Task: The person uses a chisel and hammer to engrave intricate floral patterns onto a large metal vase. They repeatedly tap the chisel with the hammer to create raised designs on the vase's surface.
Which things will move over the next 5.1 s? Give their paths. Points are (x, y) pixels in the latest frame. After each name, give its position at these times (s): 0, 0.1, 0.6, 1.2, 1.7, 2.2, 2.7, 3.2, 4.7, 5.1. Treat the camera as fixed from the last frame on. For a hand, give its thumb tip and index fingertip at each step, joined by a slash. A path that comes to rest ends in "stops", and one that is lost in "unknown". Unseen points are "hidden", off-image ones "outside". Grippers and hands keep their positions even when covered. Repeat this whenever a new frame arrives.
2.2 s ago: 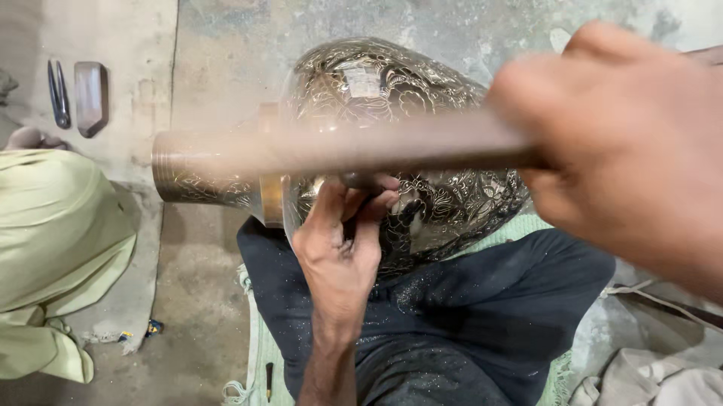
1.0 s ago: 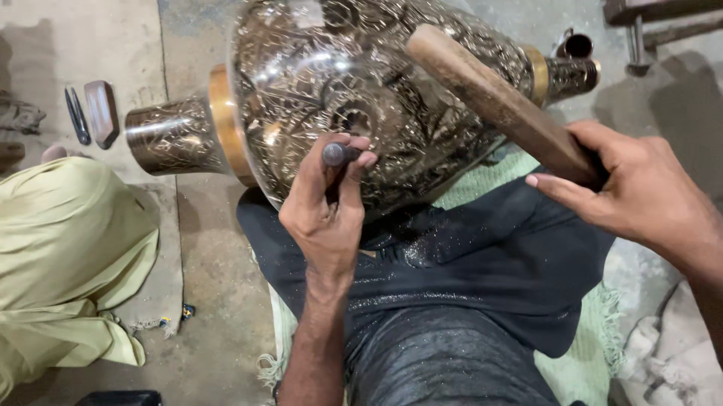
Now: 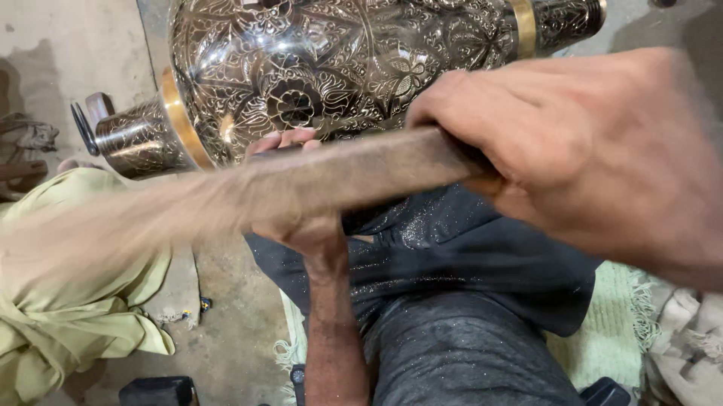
wooden hammer stick: (254, 194) (313, 167) (271, 192) (302, 163) (334, 150) (380, 152) (414, 66) (311, 152) (574, 90) (573, 87)
dark metal chisel: (280, 153) (281, 153) (283, 152) hidden hidden (311, 142) (287, 152) hidden (366, 120) (371, 121)
left hand: (312, 154)/(278, 142) (310, 153)/(281, 140) (308, 150)/(282, 137) (308, 165)/(288, 146) (319, 181)/(298, 161) (327, 171)/(320, 163) (311, 151)/(288, 133) (299, 159)/(273, 134) (356, 140)/(357, 102) (347, 143)/(359, 103)
right hand: (447, 176)/(427, 118) (459, 149)/(456, 114) (481, 154)/(478, 131) (478, 151)/(476, 118) (512, 144)/(494, 104) (543, 128)/(514, 92) (543, 83)/(529, 40) (484, 135)/(484, 116) (513, 169)/(533, 133) (538, 171)/(546, 139)

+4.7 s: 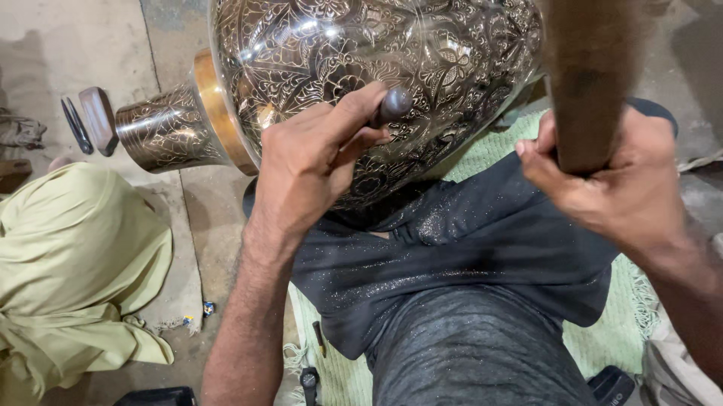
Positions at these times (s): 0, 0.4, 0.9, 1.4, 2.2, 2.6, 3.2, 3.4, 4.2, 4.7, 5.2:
wooden hammer stick: (590, 79) (583, 79) (480, 90) (465, 106) (499, 65) (639, 68) (546, 72) (514, 111) (497, 136) (500, 108) (504, 97)
dark metal chisel: (390, 107) (392, 109) (401, 114) (392, 108) (378, 98) (372, 96) (381, 105) (384, 112) (405, 111) (398, 116) (399, 108)
left hand: (376, 128)/(385, 87) (366, 132)/(384, 89) (369, 135)/(393, 102) (368, 147)/(398, 96) (358, 126)/(376, 80) (372, 126)/(367, 89) (366, 127)/(383, 90) (369, 136)/(378, 94) (376, 124)/(405, 101) (371, 118)/(401, 91) (378, 111)/(402, 104)
right hand: (529, 156)/(549, 121) (549, 160)/(557, 129) (531, 153)/(539, 125) (546, 137)/(539, 96) (556, 128)/(570, 98) (542, 121)/(567, 89) (550, 131)/(560, 101) (566, 142)/(577, 114) (505, 212)/(520, 175) (519, 194)/(543, 171) (492, 192)/(513, 165)

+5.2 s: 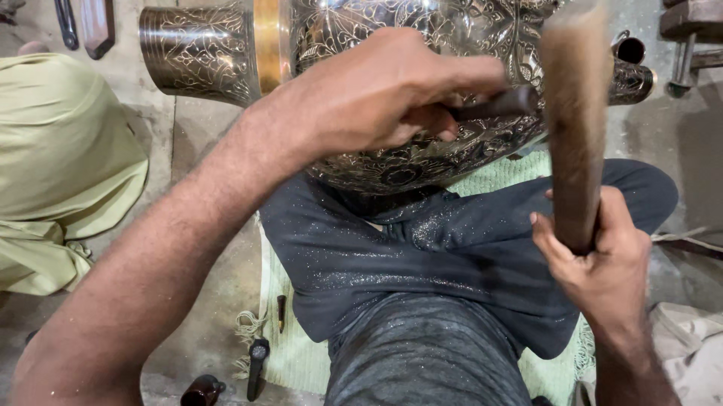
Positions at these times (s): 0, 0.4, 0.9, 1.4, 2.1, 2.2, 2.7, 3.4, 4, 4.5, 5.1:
wooden hammer stick: (576, 126) (541, 131) (577, 127) (668, 221) (545, 158) (664, 186) (541, 163) (695, 133) (563, 103) (525, 90) (517, 59)
dark metal chisel: (495, 106) (492, 127) (489, 128) (486, 137) (479, 145) (481, 149) (460, 148) (471, 122) (455, 34) (447, 90) (438, 89)
left hand: (466, 101)/(503, 103) (449, 113)/(503, 103) (453, 125)/(497, 106) (446, 139)/(493, 116) (444, 118)/(493, 128) (443, 119)/(495, 128) (439, 122)/(502, 129) (424, 120)/(483, 98) (434, 73)/(454, 4) (406, 112)/(450, 64) (409, 107)/(441, 66)
right hand: (527, 216)/(558, 197) (531, 218)/(557, 183) (536, 217)/(562, 214) (548, 216)/(572, 233) (544, 205)/(567, 207) (547, 207)/(569, 202) (557, 213)/(570, 199) (577, 183)/(601, 181) (542, 200)/(573, 179) (601, 155)/(609, 129) (635, 117)/(646, 86)

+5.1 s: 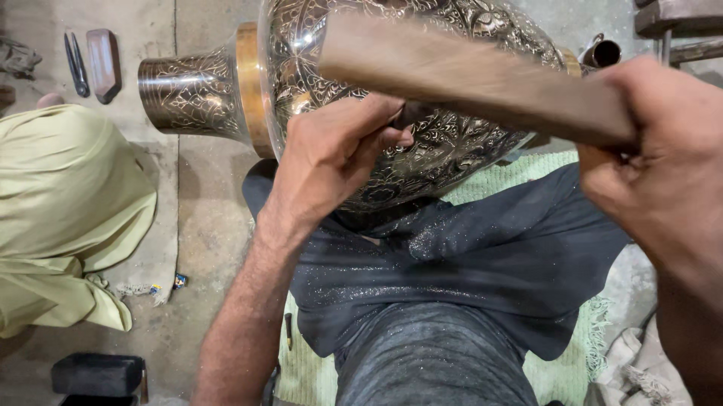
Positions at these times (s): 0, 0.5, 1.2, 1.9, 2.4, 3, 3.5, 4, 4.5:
large engraved metal vase: (393, 90) (393, 90) (393, 90) (393, 90) (393, 90) (392, 119) stops
wooden hammer stick: (477, 81) (478, 74) (445, 73) (394, 58) (469, 183) (458, 292) stops
dark metal chisel: (407, 114) (397, 107) (378, 100) (381, 112) (139, 111) (97, 119) (110, 119) (122, 113) (122, 108)
left hand: (384, 130)/(406, 96) (390, 123)/(401, 86) (386, 123)/(397, 92) (388, 119)/(382, 96) (189, 108)/(130, 86) (91, 103)/(71, 108) (107, 111)/(136, 108) (75, 128)/(138, 107) (94, 109)/(145, 133)
right hand: (581, 126)/(585, 100) (569, 117)/(582, 85) (573, 132)/(587, 98) (565, 82)/(570, 58) (551, 222)/(545, 188) (624, 120)/(657, 101) (632, 65)/(620, 61) (610, 63)/(578, 83) (598, 78)/(581, 108)

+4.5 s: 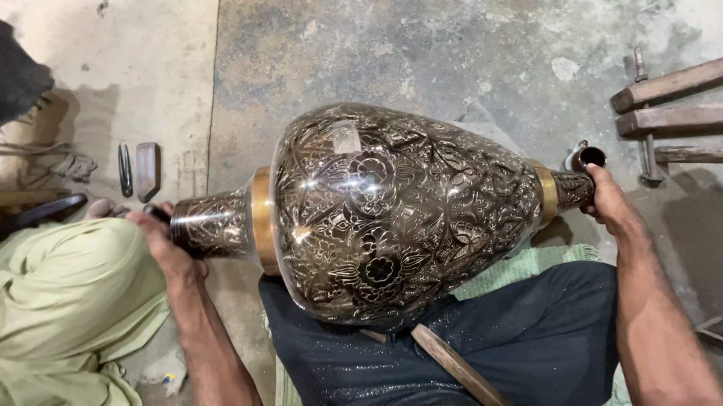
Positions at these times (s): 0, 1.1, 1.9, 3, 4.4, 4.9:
large engraved metal vase: (390, 211) (379, 197) stops
wooden hammer stick: (458, 365) (473, 370) (519, 239) (566, 150) (449, 191) (453, 190)
dark metal chisel: (158, 214) (287, 188) (397, 215) (389, 215) (374, 216) (378, 213)
left hand: (136, 221)/(175, 231) (307, 210)/(295, 165) (382, 221)/(408, 194) (376, 237)/(381, 211) (361, 222)/(378, 193) (365, 229)/(378, 211)
right hand: (593, 165)/(580, 190) (508, 393)/(499, 368) (553, 303)/(560, 264) (552, 251)/(536, 216) (542, 233)/(533, 205) (518, 241)/(518, 213)

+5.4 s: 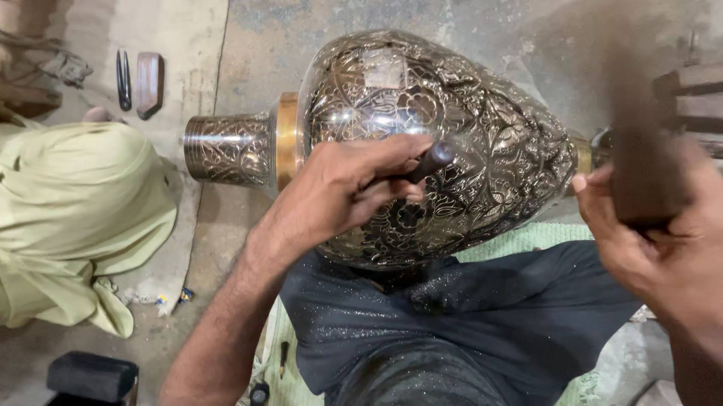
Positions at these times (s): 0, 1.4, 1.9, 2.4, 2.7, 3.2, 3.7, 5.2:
wooden hammer stick: (638, 130) (508, 153) (517, 152) (594, 135) (511, 147) (500, 149) (503, 130) (498, 134)
dark metal chisel: (429, 162) (428, 152) (450, 158) (451, 164) (445, 166) (432, 168) (431, 167) (404, 172)
left hand: (403, 182)/(432, 142) (414, 176)/(431, 136) (424, 172)/(451, 143) (419, 174)/(445, 154) (429, 176)/(443, 152) (421, 180)/(435, 144) (406, 186)/(427, 163) (422, 180)/(411, 150)
right hand: (599, 220)/(589, 186) (563, 208)/(574, 185) (582, 211)/(592, 176) (594, 191)/(603, 171) (594, 188)/(600, 164) (587, 168)/(596, 148) (595, 186)/(594, 148) (599, 163)/(602, 141)

